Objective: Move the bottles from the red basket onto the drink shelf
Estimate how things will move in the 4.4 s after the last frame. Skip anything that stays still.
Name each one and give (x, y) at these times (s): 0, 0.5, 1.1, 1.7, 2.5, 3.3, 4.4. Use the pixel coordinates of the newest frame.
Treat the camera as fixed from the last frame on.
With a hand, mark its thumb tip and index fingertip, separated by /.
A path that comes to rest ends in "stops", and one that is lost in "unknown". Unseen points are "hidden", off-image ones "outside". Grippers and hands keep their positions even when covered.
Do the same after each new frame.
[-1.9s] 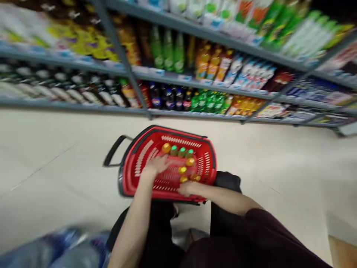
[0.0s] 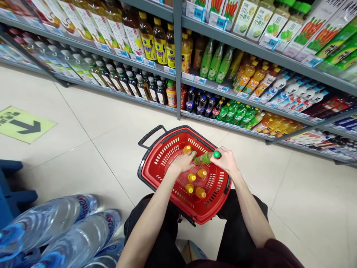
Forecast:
green apple drink bottle: (205, 158) (225, 157) (236, 162) (235, 160) (231, 153) (220, 146) (227, 155)
left hand: (193, 165)/(196, 154) (205, 169)/(210, 158) (232, 184)/(229, 165) (224, 171)/(232, 183) (216, 151)/(227, 165) (203, 141)/(206, 147) (216, 153)/(218, 156)
right hand: (214, 156)/(214, 154) (245, 147)/(244, 147) (255, 140)/(245, 140) (251, 137)/(235, 134) (253, 136)/(238, 131) (243, 135)/(234, 129) (259, 137)/(246, 144)

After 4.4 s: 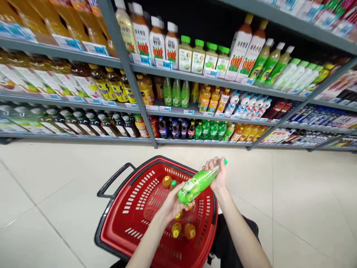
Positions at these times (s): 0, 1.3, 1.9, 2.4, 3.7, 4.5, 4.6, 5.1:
green apple drink bottle: (200, 182) (204, 181) (204, 180) (204, 180) (204, 180) (209, 181) (210, 182) (206, 184)
left hand: (188, 183)/(194, 184) (208, 206)/(202, 190) (207, 201)/(197, 182) (205, 201)/(197, 182) (201, 201)/(194, 178) (204, 203)/(201, 179) (205, 203)/(202, 180) (205, 207)/(199, 182)
right hand: (222, 155)/(214, 165) (212, 154)/(205, 157) (211, 155)/(203, 157) (203, 160)/(205, 161) (212, 160)/(210, 166) (219, 157)/(217, 166) (216, 158)/(217, 166) unknown

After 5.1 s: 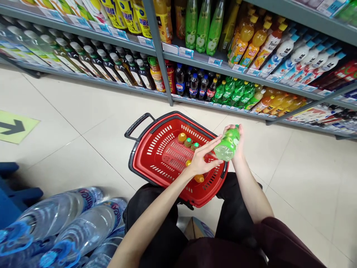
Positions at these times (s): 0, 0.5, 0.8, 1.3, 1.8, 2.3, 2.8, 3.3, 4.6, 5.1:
green apple drink bottle: (228, 144) (225, 137) (216, 138) (220, 96) (225, 29) (212, 32) (207, 29) (211, 30) stops
left hand: (223, 163)/(222, 140) (216, 151)/(211, 135) (209, 155)/(207, 137) (200, 139)/(194, 122) (198, 165)/(201, 159) (197, 163)/(200, 155) (197, 164)/(199, 157) (196, 164)/(198, 158) (191, 160)/(192, 159) (194, 156)/(196, 153)

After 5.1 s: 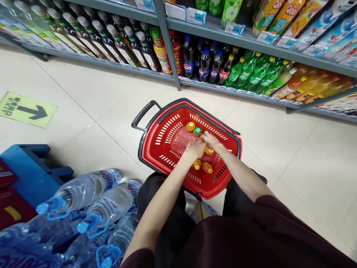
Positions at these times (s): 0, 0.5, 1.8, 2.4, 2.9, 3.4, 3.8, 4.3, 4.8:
green apple drink bottle: (204, 137) (203, 140) (198, 135) (206, 127) (198, 131) (195, 133) (195, 133) (195, 131) (194, 129)
left hand: (203, 149)/(205, 145) (197, 148)/(200, 142) (206, 135)/(207, 118) (199, 122)/(212, 115) (179, 113)/(193, 106) (174, 120)/(186, 110) (174, 116)/(185, 108) (171, 112)/(183, 106) (159, 109)/(169, 101)
right hand: (205, 143)/(201, 138) (201, 150)/(199, 142) (190, 158)/(196, 146) (195, 150)/(202, 135) (187, 159)/(199, 141) (188, 164)/(198, 137) (186, 165)/(199, 136) (186, 163)/(200, 138) (197, 157)/(198, 141)

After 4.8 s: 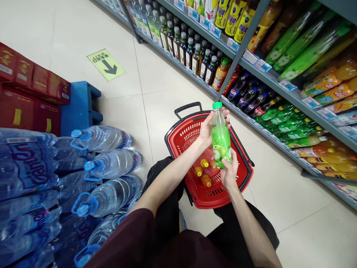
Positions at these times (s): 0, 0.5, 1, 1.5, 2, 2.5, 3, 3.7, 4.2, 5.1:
green apple drink bottle: (221, 138) (221, 142) (221, 145) (220, 144) (217, 141) (217, 140) (216, 140) (214, 143) (215, 141) (217, 141)
left hand: (214, 110)/(224, 108) (212, 110)/(222, 109) (218, 113)/(228, 115) (215, 112)/(226, 113) (210, 106)/(225, 110) (208, 106)/(223, 109) (205, 105)/(222, 109) stops
right hand: (221, 158)/(225, 148) (230, 155)/(216, 158) (220, 159)/(213, 158) (226, 155)/(219, 164) (225, 154)/(213, 156) (213, 161)/(226, 154) (215, 161)/(226, 157) (215, 160)/(211, 157) (209, 160)/(216, 151) (211, 158)/(225, 148)

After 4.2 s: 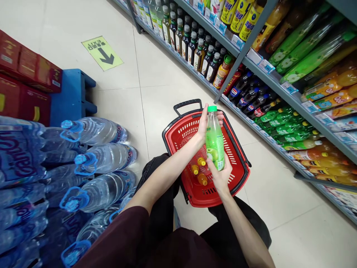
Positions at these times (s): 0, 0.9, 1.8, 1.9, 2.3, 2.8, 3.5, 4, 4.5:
green apple drink bottle: (215, 140) (217, 140) (214, 142) (215, 143) (214, 143) (214, 147) (232, 189) (258, 250) outside
red shopping basket: (205, 158) (205, 158) (205, 158) (205, 158) (205, 158) (205, 158) (209, 172) (198, 219) outside
right hand: (208, 159)/(215, 150) (210, 157)/(224, 147) (217, 159)/(212, 155) (219, 159)/(208, 156) (221, 158)/(203, 156) (223, 158)/(205, 159) unknown

